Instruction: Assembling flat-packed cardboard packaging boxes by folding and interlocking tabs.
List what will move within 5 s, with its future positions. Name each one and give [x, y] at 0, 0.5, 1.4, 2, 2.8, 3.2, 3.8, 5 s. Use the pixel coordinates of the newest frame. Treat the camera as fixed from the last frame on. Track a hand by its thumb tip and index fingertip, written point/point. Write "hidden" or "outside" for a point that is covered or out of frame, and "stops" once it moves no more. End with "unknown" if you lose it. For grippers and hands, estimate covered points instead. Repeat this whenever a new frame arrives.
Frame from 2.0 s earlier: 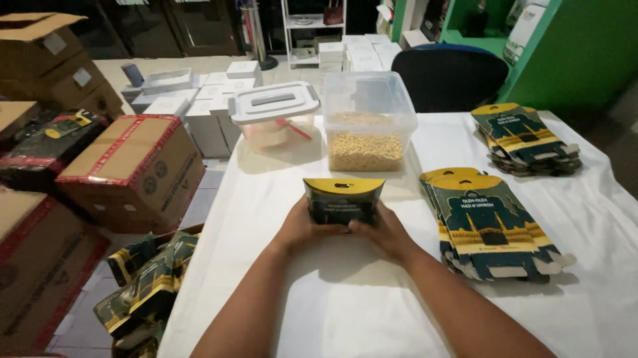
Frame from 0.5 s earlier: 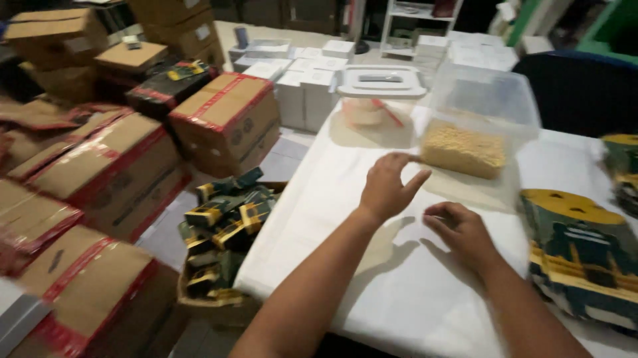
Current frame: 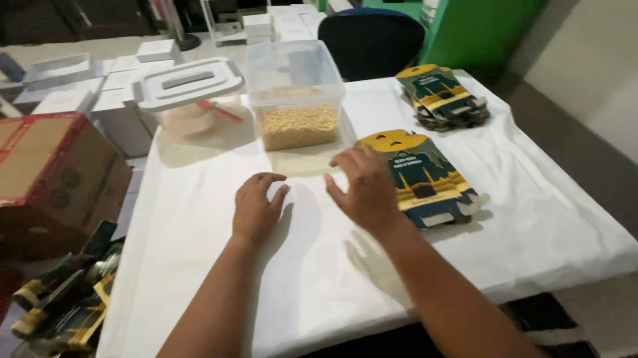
green and yellow cardboard packaging box: [419, 177] [416, 177] [310, 176] [291, 156] [293, 159] [292, 171] [288, 174] [287, 168]
left hand: [284, 185]/[285, 179] [286, 182]/[285, 176] [225, 163]/[286, 172] [282, 173]/[269, 152] [312, 194]/[244, 142] [279, 181]/[280, 165] [268, 166]/[269, 148] [290, 192]/[285, 181]
right hand: [326, 175]/[331, 165] [399, 196]/[422, 172] [336, 138]/[326, 133] [323, 158]/[306, 137] [314, 165]/[310, 146] [306, 177]/[291, 164] [319, 176]/[304, 152] [294, 196]/[301, 177]

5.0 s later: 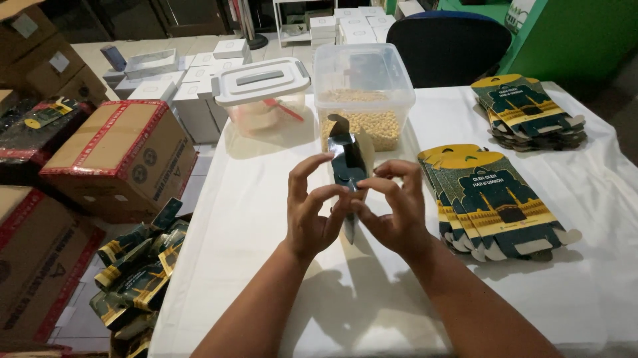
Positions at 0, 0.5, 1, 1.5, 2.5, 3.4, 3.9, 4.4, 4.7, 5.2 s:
green and yellow cardboard packaging box: [347, 174] [362, 167] [364, 175] [356, 178] [344, 164] [361, 174] [360, 175] [349, 175] [345, 177] [340, 176]
left hand: [350, 201]/[346, 189] [341, 190]/[335, 159] [367, 210]/[357, 183] [354, 205]/[344, 191] [338, 186]/[323, 163] [356, 196]/[352, 172] [358, 195]/[353, 176] [346, 189]/[347, 174] [350, 192]/[347, 179] [351, 192]/[343, 185]
right hand: [351, 204]/[362, 186] [374, 177]/[386, 161] [368, 202]/[363, 184] [366, 197]/[377, 192] [345, 235]/[345, 197] [360, 180]/[365, 178] [361, 180]/[368, 185] [365, 185]/[354, 169] [359, 185]/[354, 173] [355, 188]/[349, 166]

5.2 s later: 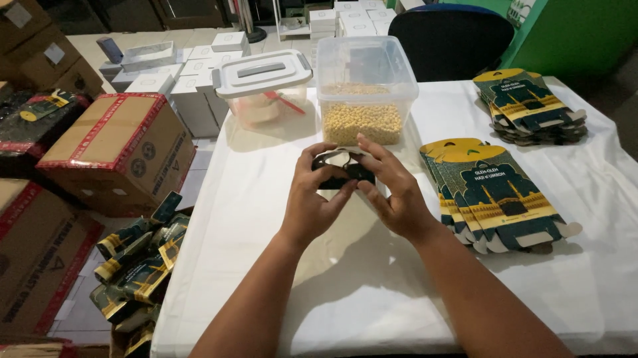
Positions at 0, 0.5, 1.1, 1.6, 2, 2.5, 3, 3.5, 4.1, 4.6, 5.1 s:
green and yellow cardboard packaging box: [343, 169] [351, 159] [344, 168] [361, 183] [359, 175] [356, 172] [358, 166] [358, 177] [342, 149] [356, 172] [370, 197]
left hand: [354, 185]/[345, 178] [336, 169]/[328, 150] [336, 172]/[303, 143] [374, 221]/[355, 184] [368, 209]/[352, 182] [368, 204]/[348, 177] [359, 199]/[311, 124] [353, 212]/[341, 149] [277, 150]/[272, 133] [328, 169]/[300, 126] [377, 234]/[357, 147]
right hand: [358, 181]/[353, 158] [373, 169]/[378, 147] [348, 200]/[365, 160] [412, 228]/[376, 151] [353, 190]/[379, 139] [359, 196]/[378, 139] [360, 181]/[386, 131] [348, 218]/[374, 141] [357, 180]/[395, 124] [359, 179]/[405, 131] [442, 244]/[404, 135]

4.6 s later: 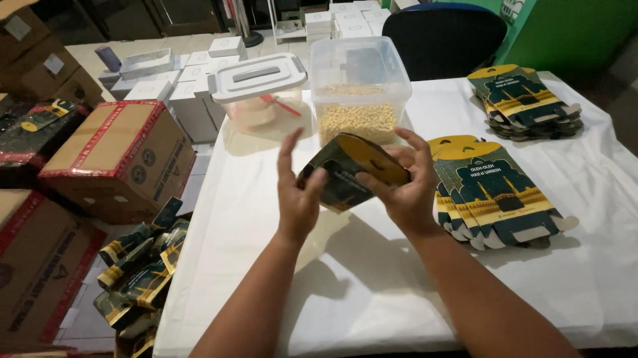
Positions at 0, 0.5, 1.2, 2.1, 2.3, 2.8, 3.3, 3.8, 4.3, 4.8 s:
green and yellow cardboard packaging box: [351, 172] [365, 197] [328, 167] [336, 176] [334, 173] [330, 180] [332, 179] [333, 180] [331, 185] [338, 188]
left hand: [323, 170]/[295, 128] [374, 233]/[350, 148] [354, 190]/[311, 137] [331, 194]/[318, 139] [307, 169]/[304, 135] [316, 168]/[301, 136] [306, 163]/[315, 146] [324, 171]/[308, 161] [334, 173]/[311, 181] [306, 161]/[317, 181]
right hand: [354, 179]/[398, 130] [436, 241]/[396, 134] [357, 168]/[364, 165] [357, 182]/[355, 179] [356, 174]/[350, 161] [358, 175]/[356, 155] [350, 178]/[358, 156] [352, 180]/[371, 138] [323, 193]/[334, 157] [359, 171]/[366, 174]

